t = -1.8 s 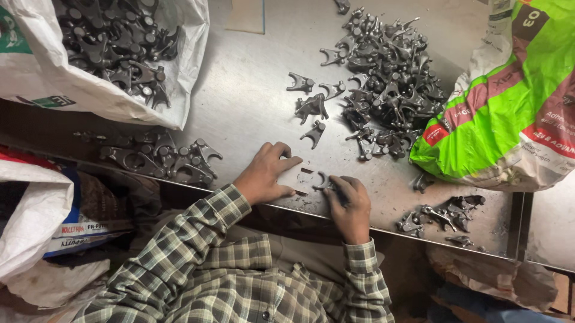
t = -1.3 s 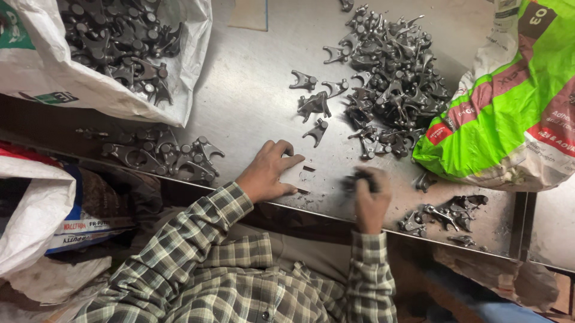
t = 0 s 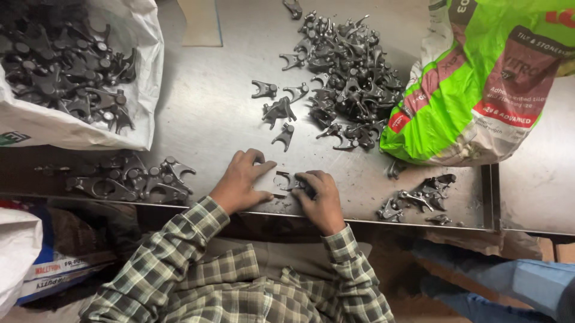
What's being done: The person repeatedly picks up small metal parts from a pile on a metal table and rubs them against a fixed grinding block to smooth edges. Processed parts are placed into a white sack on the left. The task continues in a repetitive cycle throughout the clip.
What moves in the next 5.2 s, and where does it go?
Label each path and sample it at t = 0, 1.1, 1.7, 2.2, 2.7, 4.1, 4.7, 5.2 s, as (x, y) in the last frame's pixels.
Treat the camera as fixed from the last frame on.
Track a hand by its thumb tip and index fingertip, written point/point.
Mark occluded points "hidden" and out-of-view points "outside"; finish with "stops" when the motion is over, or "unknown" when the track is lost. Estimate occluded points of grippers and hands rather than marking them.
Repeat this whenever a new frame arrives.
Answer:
dark metal shift fork: hidden (372, 199) (355, 209) (447, 194) hidden hidden hidden hidden
dark metal shift fork: hidden (430, 179) (430, 179) (430, 179) (421, 215) hidden hidden hidden
dark metal shift fork: (284, 136) (284, 136) (284, 136) (284, 136) (284, 136) hidden (419, 155) (442, 194)
left hand: (271, 197)/(277, 161) (324, 216)/(327, 183) (336, 225)/(339, 191) (344, 232)/(346, 199) (356, 232)/(359, 201) (386, 204)/(386, 175) (398, 206)/(398, 178) (395, 215)/(394, 186)
right hand: (294, 192)/(299, 174) (373, 205)/(378, 192) (356, 215)/(360, 202) (431, 191)/(436, 180) (409, 215)/(414, 202) (430, 138)/(431, 110) (409, 155)/(414, 137) (433, 194)/(444, 184)

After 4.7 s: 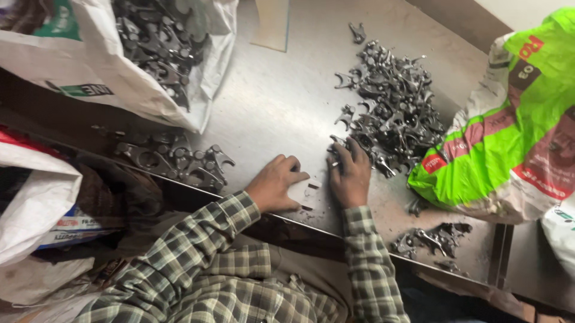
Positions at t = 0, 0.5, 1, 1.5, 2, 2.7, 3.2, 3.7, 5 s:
dark metal shift fork: (336, 160) (358, 209) (342, 209) (311, 206) (318, 205) hidden hidden hidden hidden
dark metal shift fork: hidden (350, 187) (350, 187) (350, 187) (350, 187) (342, 212) (311, 205) (369, 218) hidden
dark metal shift fork: (256, 121) (256, 121) (256, 121) (256, 121) (256, 121) (256, 121) (256, 121) (256, 121) (310, 207)
left hand: (299, 207)/(308, 178) (295, 216)/(305, 186) (286, 216)/(297, 187) stops
right hand: (325, 157)/(334, 138) (348, 206)/(363, 199) (337, 215)/(348, 200) (318, 214)/(324, 202) (323, 211)/(326, 203) (342, 215)/(344, 207) (311, 212)/(318, 200) (347, 210)/(358, 202) (314, 214)/(322, 202)

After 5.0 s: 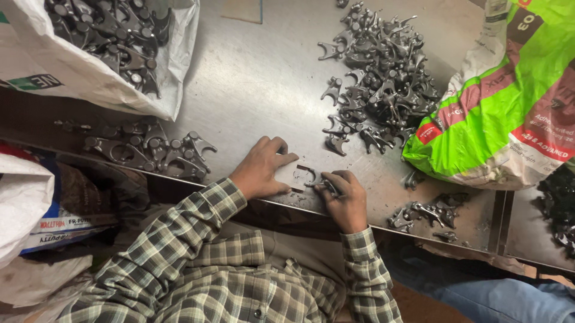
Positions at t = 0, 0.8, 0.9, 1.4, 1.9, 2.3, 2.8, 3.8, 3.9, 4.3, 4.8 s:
dark metal shift fork: (336, 143) (336, 143) (336, 143) (336, 143) (339, 162) (347, 175) (325, 184) hidden hidden hidden hidden
dark metal shift fork: (336, 126) (336, 126) (336, 126) (336, 126) (336, 126) (336, 126) (336, 126) (328, 162) (323, 174) (303, 179) hidden
right hand: (318, 186)/(325, 174) (424, 197)/(412, 179) (470, 206)/(462, 184) (347, 126)/(356, 109) (328, 157)/(334, 152) (339, 183)/(355, 175) (325, 192)/(332, 178) (330, 166)/(336, 153) (327, 183)/(334, 168) (311, 188)/(315, 175) (459, 201)/(441, 177)

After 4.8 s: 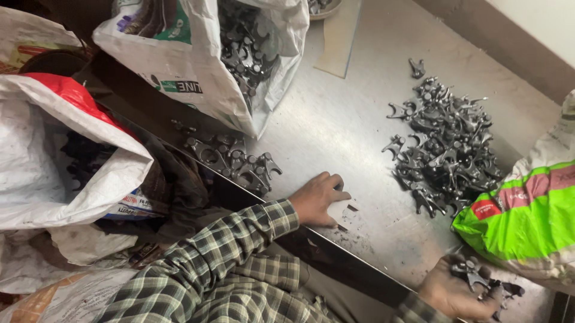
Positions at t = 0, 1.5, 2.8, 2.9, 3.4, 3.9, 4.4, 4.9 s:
dark metal shift fork: hidden hidden (406, 222) (404, 222) (358, 226) (346, 219) hidden hidden
dark metal shift fork: hidden hidden hidden hidden (405, 244) (405, 244) (398, 246) (368, 242)
left hand: (334, 227)/(349, 198) (325, 227)/(341, 197) (325, 224)/(340, 196) (325, 224)/(340, 197) (323, 226)/(338, 198) stops
right hand: (508, 288)/(491, 258) (378, 183)/(391, 174) (394, 219)/(412, 212) (393, 222)/(411, 211) (361, 237)/(372, 224) (347, 229)/(358, 217) (393, 254)/(410, 252) (372, 248)/(375, 241)

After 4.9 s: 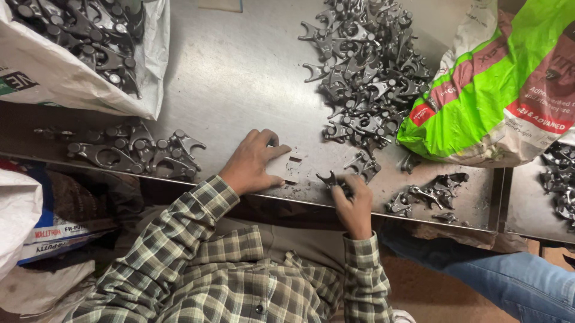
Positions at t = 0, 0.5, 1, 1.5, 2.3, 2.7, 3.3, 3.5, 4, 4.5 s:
dark metal shift fork: (332, 181) (315, 176) (332, 180) hidden hidden hidden hidden hidden hidden hidden
dark metal shift fork: (359, 163) (359, 163) (359, 163) (353, 172) (306, 175) (300, 175) hidden hidden hidden hidden
dark metal shift fork: (370, 170) (370, 170) (370, 170) (370, 170) (370, 170) (370, 170) (370, 170) (360, 187) (339, 192) (326, 196)
right hand: (336, 185)/(338, 177) (316, 182)/(323, 168) (323, 185)/(326, 167) (364, 176)/(354, 159) (313, 183)/(317, 169) (306, 182)/(309, 165) (383, 180)/(387, 169) (374, 186)/(370, 170) (342, 188)/(349, 179) (332, 191)/(335, 181)

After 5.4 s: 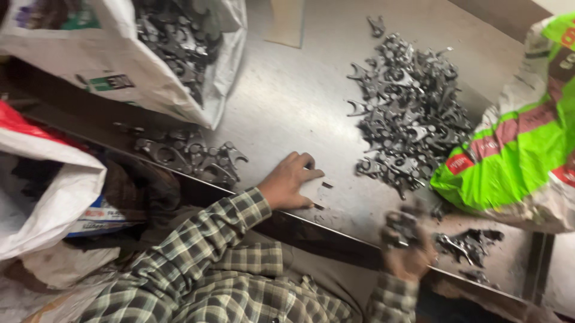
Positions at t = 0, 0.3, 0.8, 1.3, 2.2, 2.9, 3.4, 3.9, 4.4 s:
dark metal shift fork: hidden hidden hidden (360, 179) (359, 207) (340, 205) hidden hidden hidden
dark metal shift fork: hidden hidden hidden hidden (368, 182) (368, 182) (363, 194) (330, 202) hidden
right hand: (423, 230)/(423, 206) (505, 271)/(502, 243) (366, 150)/(354, 134) (350, 177)/(363, 169) (358, 215)/(369, 203) (348, 209)/(353, 197) (362, 200)/(368, 187) (331, 211)/(339, 198) (403, 208)/(407, 201)

